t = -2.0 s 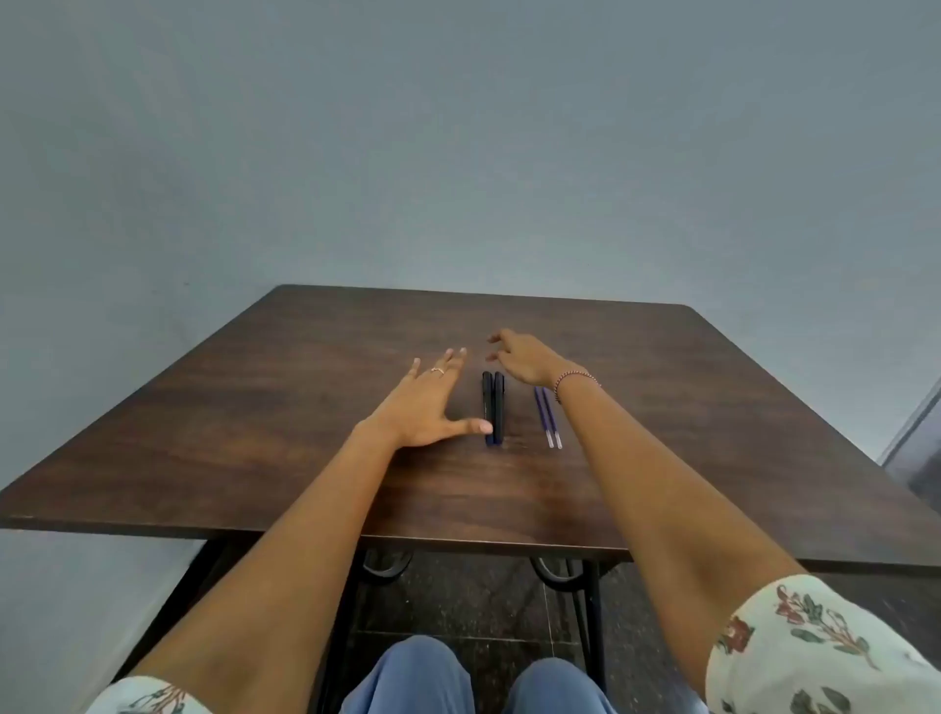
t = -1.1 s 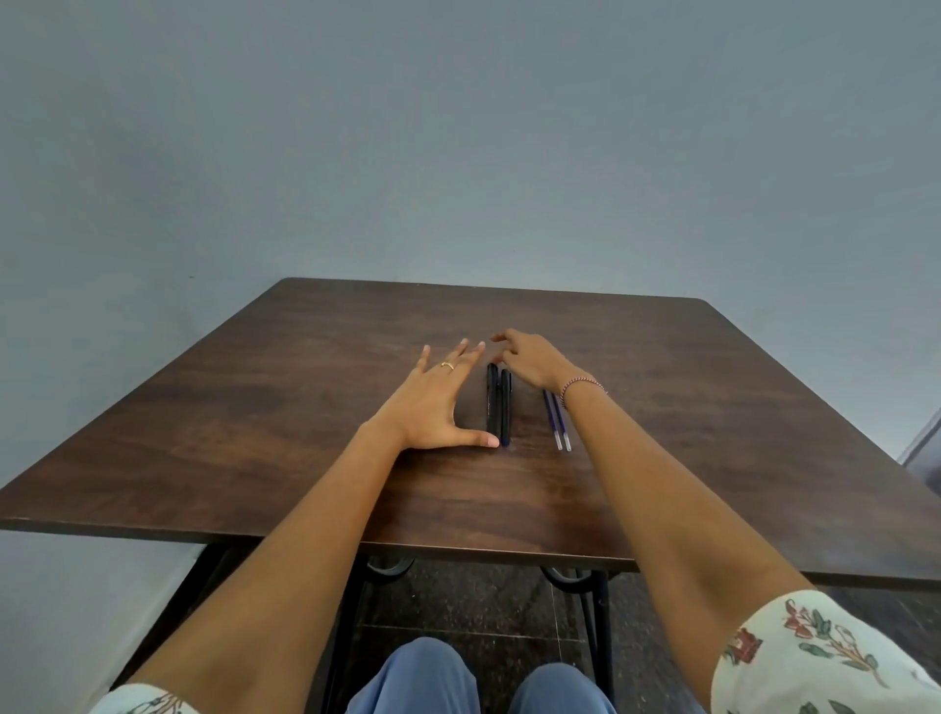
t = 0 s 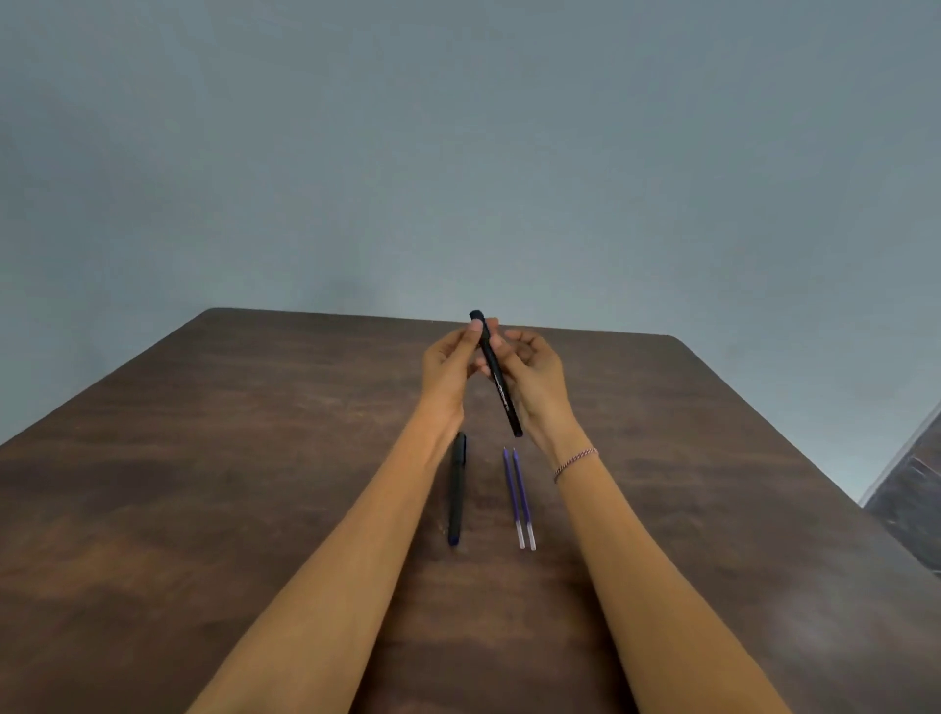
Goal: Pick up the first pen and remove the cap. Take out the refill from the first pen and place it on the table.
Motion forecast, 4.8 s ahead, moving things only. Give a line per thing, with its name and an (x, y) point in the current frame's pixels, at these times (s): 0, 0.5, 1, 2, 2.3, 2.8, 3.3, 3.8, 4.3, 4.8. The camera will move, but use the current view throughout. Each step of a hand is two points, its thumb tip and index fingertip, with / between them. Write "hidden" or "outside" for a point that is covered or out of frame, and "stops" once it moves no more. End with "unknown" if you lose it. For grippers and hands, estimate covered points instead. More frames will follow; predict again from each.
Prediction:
black pen barrel: (504, 395) (479, 399) (448, 398) (439, 375) (459, 372) (478, 363) (479, 392) (455, 412) (458, 407) (460, 420)
black pen cap: (479, 322) (457, 324) (427, 325) (389, 328) (390, 362) (416, 435) stops
blue and black pen tip section: hidden hidden hidden (420, 343) (445, 346) (469, 329) (471, 325) (459, 347) (461, 341) (454, 348)
left hand: (481, 327)/(497, 328) (454, 332)/(484, 333) (436, 328)/(454, 340) (406, 326)/(410, 317) (399, 358)/(383, 343) (425, 417)/(414, 402) (425, 353)/(431, 351) (454, 343)/(479, 337) (457, 339)/(472, 332) (464, 347)/(455, 338)
right hand: (493, 340)/(501, 336) (470, 356)/(457, 380) (451, 357)/(430, 376) (441, 374)/(439, 387) (460, 369)/(460, 376) (478, 355)/(477, 354) (473, 354)/(464, 357) (454, 381)/(443, 387) (455, 378)/(447, 382) (446, 386)/(451, 384)

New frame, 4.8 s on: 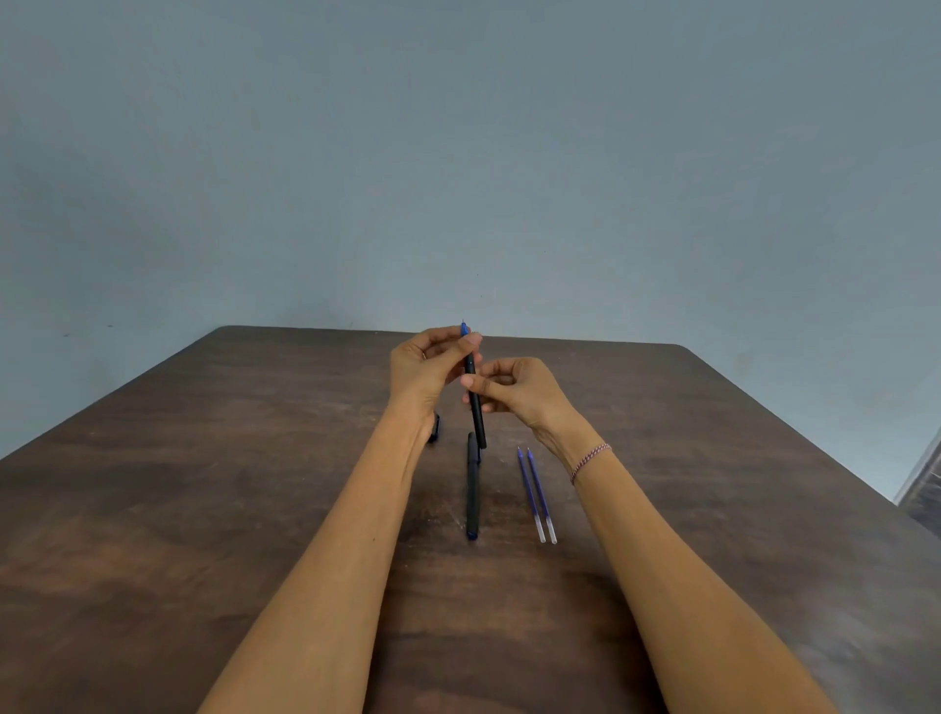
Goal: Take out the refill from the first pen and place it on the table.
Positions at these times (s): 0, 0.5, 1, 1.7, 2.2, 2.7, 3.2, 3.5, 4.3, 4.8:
left hand: (477, 342)/(468, 333) (477, 354)/(480, 327) (471, 352)/(463, 327) (459, 339)/(459, 318) (449, 332)/(458, 323) (446, 328)/(463, 321) (457, 330)/(458, 324) (448, 331)/(465, 320) (458, 336)/(466, 321) (461, 341)/(466, 320)
right hand: (461, 381)/(465, 380) (469, 368)/(473, 371) (474, 386)/(463, 378) (475, 388)/(469, 376) (474, 391)/(468, 379) (472, 394)/(470, 379) (473, 396)/(471, 378) (472, 394)/(472, 377) (472, 394)/(472, 376) (471, 395)/(471, 361)

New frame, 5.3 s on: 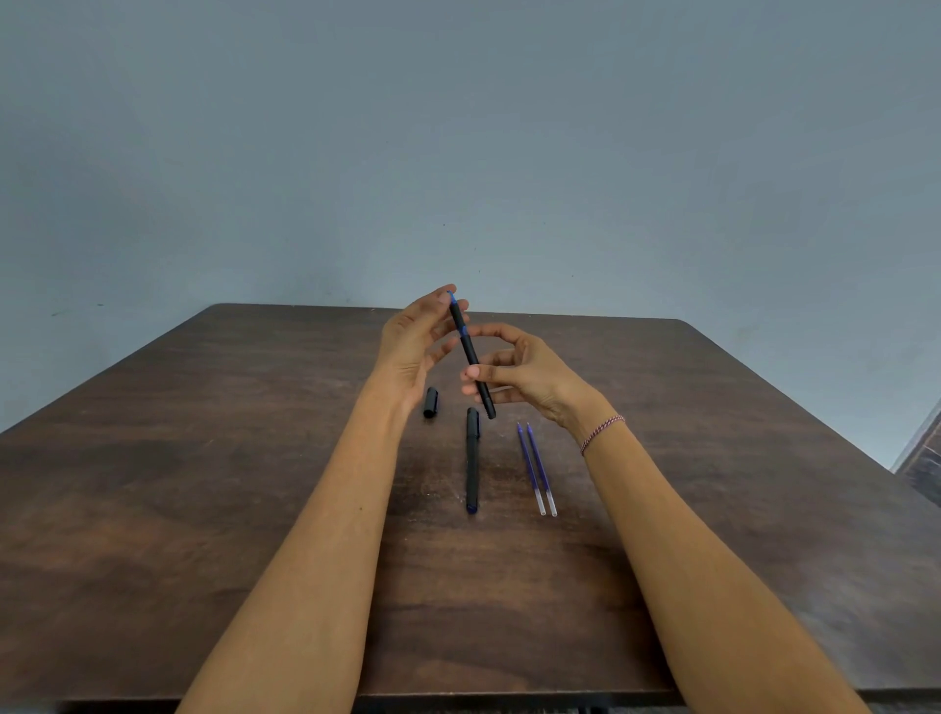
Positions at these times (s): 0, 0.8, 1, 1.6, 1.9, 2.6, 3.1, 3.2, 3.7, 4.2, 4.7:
black pen barrel: (479, 378) (480, 377) (480, 377) (480, 379) (476, 381) (480, 385) (478, 390) (477, 390) (478, 385) (490, 342) (493, 340)
blue and black pen tip section: (456, 311) (457, 311) (460, 309) (457, 312) (450, 317) (443, 313) (437, 307) (437, 307) (404, 298) (412, 381) (402, 408)
blue refill with white end: hidden hidden hidden hidden hidden hidden (457, 341) (456, 342) (453, 332) (490, 287) (493, 282)
left hand: (451, 302)/(458, 290) (454, 310)/(464, 296) (459, 317)/(464, 297) (452, 306)/(463, 297) (450, 299)/(447, 299) (448, 305)/(437, 304) (441, 296)/(430, 297) (437, 295)/(426, 296) (401, 290)/(395, 293) (416, 369)/(402, 376) (403, 395)/(392, 396)
right hand: (467, 373)/(462, 335) (465, 372)/(465, 336) (467, 371)/(466, 335) (466, 373)/(464, 338) (464, 376)/(460, 341) (465, 382)/(462, 347) (464, 383)/(463, 349) (463, 383)/(461, 350) (463, 382)/(462, 346) (476, 339)/(494, 308) (481, 333)/(496, 308)

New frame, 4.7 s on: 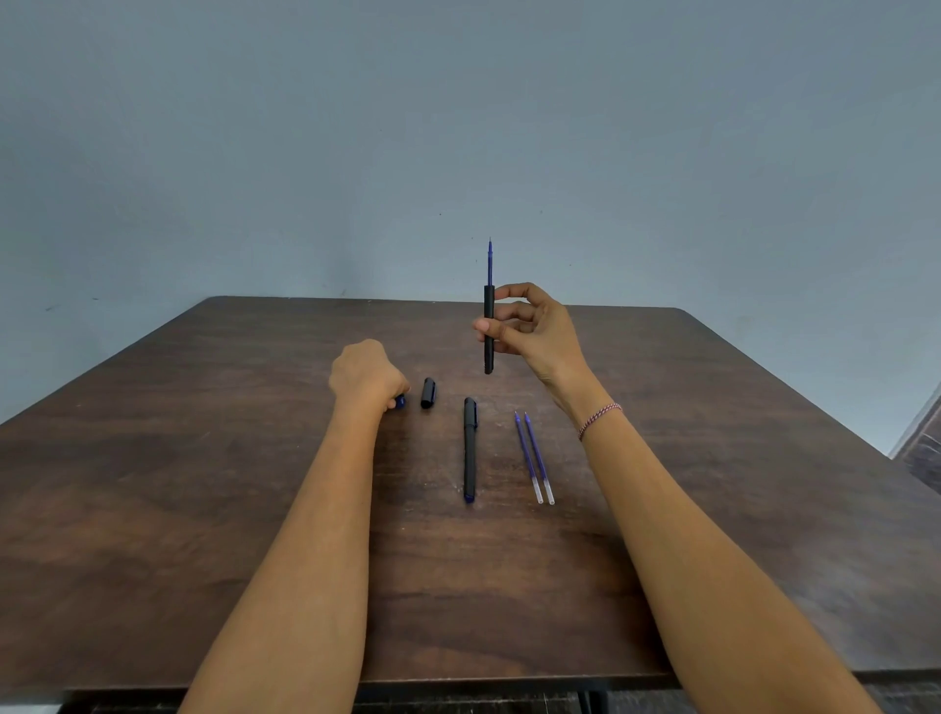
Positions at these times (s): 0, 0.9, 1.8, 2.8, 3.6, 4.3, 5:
black pen barrel: (490, 330) (486, 345) (479, 357) (474, 371) (475, 369) (483, 359) (486, 356)
blue refill with white end: (490, 271) (474, 288) (452, 301) (411, 298) (365, 310) (309, 421) (305, 442)
left hand: (401, 386)/(390, 387) (469, 300)/(469, 301) (445, 291)/(445, 292) (394, 287)/(396, 288) (348, 296)/(349, 299) (323, 393)/(316, 405) (334, 410)/(304, 416)
right hand: (478, 322)/(492, 297) (469, 340)/(486, 319) (464, 353)/(475, 333) (459, 368)/(466, 346) (463, 365)/(470, 346) (470, 354)/(480, 332) (474, 350)/(484, 326)

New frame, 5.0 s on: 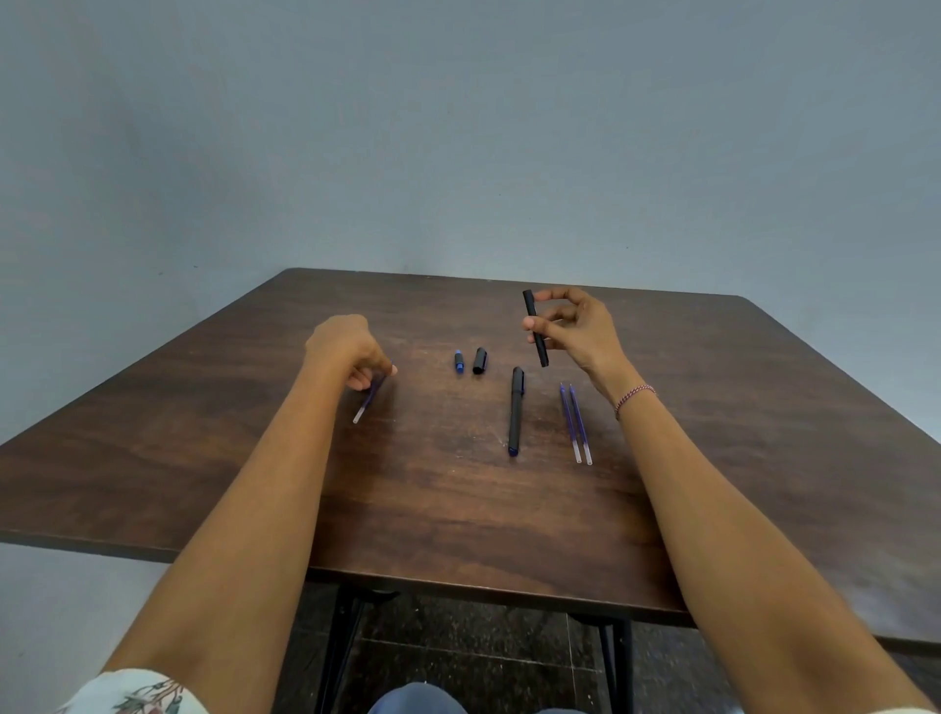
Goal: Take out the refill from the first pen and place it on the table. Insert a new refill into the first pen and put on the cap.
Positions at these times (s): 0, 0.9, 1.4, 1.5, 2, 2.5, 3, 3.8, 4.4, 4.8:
black pen barrel: (537, 328) (547, 314) (534, 308) (533, 308) (534, 307) (534, 309) (532, 310) (521, 311) stops
blue refill with white end: (579, 424) (579, 424) (579, 424) (579, 424) (599, 426) (601, 423) (609, 409) (598, 261) (592, 252) (591, 253)
left hand: (396, 369)/(371, 373) (544, 325)/(540, 302) (541, 319)/(529, 304) (541, 317)/(528, 302) (542, 316)/(530, 300) (541, 317)/(529, 301) (538, 321)/(528, 305) (519, 327)/(516, 310) stops
right hand: (525, 322)/(537, 300) (540, 303)/(553, 275) (582, 364)/(603, 372) (575, 373)/(596, 378) (575, 393)/(584, 389) (575, 392)/(577, 383) (590, 375)/(589, 372) (634, 237)/(640, 222) (629, 237)/(640, 218) (626, 236)/(638, 220)

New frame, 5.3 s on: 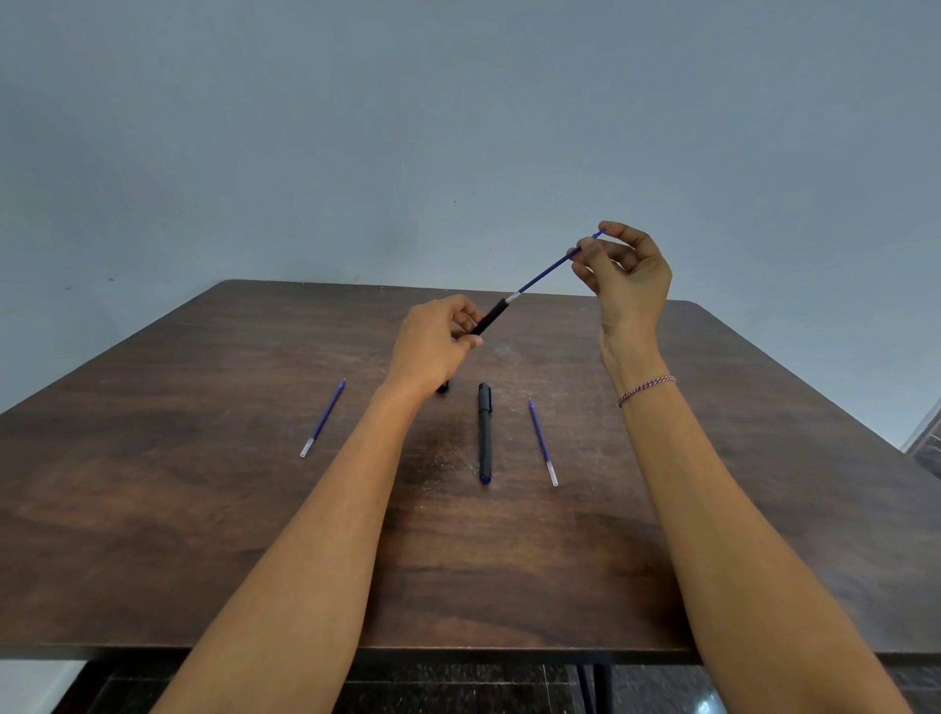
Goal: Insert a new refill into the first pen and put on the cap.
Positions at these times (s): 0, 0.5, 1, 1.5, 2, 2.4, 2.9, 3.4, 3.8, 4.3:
black pen barrel: (484, 324) (492, 322) (489, 319) (484, 319) (439, 300) (395, 290) (387, 290) (419, 292) (486, 328) (494, 334)
blue and black pen tip section: hidden hidden hidden hidden (421, 383) (421, 383) (409, 384) (513, 285) (570, 272) (568, 264)
blue refill with white end: (553, 266) (535, 280) (521, 287) (514, 286) (459, 258) (405, 244) (395, 243) (422, 244) (519, 289) (529, 299)
left hand: (479, 341)/(482, 324) (489, 340)/(490, 321) (488, 336)/(488, 318) (482, 335)/(483, 319) (437, 317)/(431, 302) (398, 305)/(388, 292) (386, 304)/(380, 292) (426, 309)/(420, 298) (487, 343)/(487, 327) (492, 349)/(493, 333)
right hand: (585, 248)/(597, 233) (563, 254)/(582, 238) (546, 264)/(547, 258) (534, 267)/(535, 264) (507, 296)/(502, 288) (417, 356)/(420, 347) (404, 372)/(411, 368) (516, 290)/(523, 272) (572, 272)/(581, 260) (571, 265)/(584, 250)

